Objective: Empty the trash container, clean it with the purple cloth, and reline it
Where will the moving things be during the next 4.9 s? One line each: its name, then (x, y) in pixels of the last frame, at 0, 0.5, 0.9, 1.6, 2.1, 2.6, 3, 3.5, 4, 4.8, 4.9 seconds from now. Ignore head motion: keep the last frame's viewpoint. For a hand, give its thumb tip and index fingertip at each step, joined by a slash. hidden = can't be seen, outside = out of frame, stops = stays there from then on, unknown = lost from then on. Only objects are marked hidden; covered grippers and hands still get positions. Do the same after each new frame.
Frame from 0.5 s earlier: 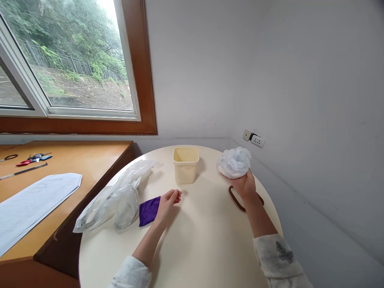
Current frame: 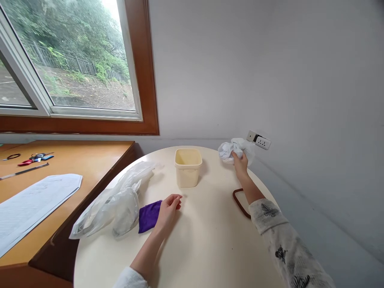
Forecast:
small knotted white trash bag: (234, 150) (224, 163) stops
purple cloth: (149, 216) (149, 216) (149, 216) (149, 216) (161, 214) (173, 228) (185, 240) (190, 234) (197, 222) (197, 220) (197, 217)
left hand: (182, 196)/(182, 199) (183, 196)/(183, 199) (183, 196)/(183, 200) (163, 199)/(168, 193) (160, 210)/(160, 203) (172, 216)/(178, 214) (193, 220)/(200, 217) (195, 205)/(192, 201) (184, 201)/(190, 199) (198, 218)/(196, 202) (198, 218)/(198, 204)
right hand: (234, 152)/(236, 148) (219, 167)/(222, 162) (219, 168)/(223, 162) (224, 182)/(225, 174) (207, 211)/(205, 203) (184, 228)/(188, 203) (191, 229)/(186, 216) (198, 222)/(191, 215) (200, 212)/(196, 206) (196, 219)/(193, 209) (196, 217)/(194, 208)

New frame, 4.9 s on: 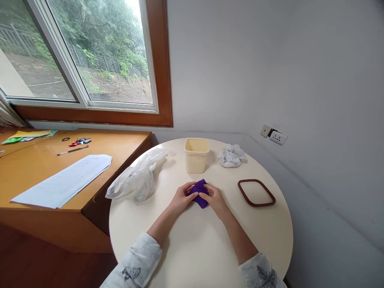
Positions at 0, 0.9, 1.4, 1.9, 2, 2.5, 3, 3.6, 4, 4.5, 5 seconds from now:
purple cloth: (200, 193) (200, 195) (197, 192) (198, 195) (198, 195) (207, 187) (213, 178) (207, 174) (207, 176) (208, 181) (209, 192)
cream plastic trash container: (197, 155) (197, 155) (197, 155) (197, 155) (197, 155) (197, 155) (197, 155) (197, 155) (199, 156) (198, 162) (198, 169)
left hand: (200, 192)/(201, 183) (197, 189)/(202, 190) (195, 188)/(199, 185) (196, 189)/(199, 189) (196, 189)/(198, 189) (188, 181)/(188, 185) (187, 174)/(184, 164) (189, 172)/(183, 158) (189, 174)/(182, 159) (186, 173)/(180, 164) (185, 181)/(185, 173)
right hand: (199, 193)/(198, 186) (206, 186)/(208, 180) (206, 183)/(201, 184) (199, 193)/(198, 189) (200, 192)/(198, 188) (212, 183)/(212, 180) (216, 174)/(212, 168) (208, 170)/(207, 163) (209, 173)/(207, 165) (209, 178)/(207, 171) (210, 188)/(209, 182)

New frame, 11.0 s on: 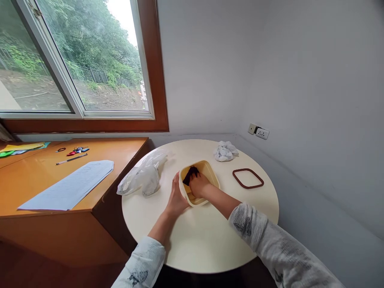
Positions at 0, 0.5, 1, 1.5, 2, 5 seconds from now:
purple cloth: (190, 175) (192, 183) (196, 194) (197, 197) (194, 190) (188, 186)

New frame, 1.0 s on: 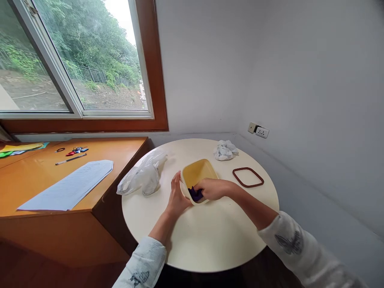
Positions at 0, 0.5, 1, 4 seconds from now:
purple cloth: (196, 194) (197, 196) (194, 189) (188, 185)
right hand: (207, 195)/(203, 200) (203, 196)/(201, 199) (197, 201)/(197, 199) (190, 196)/(191, 195)

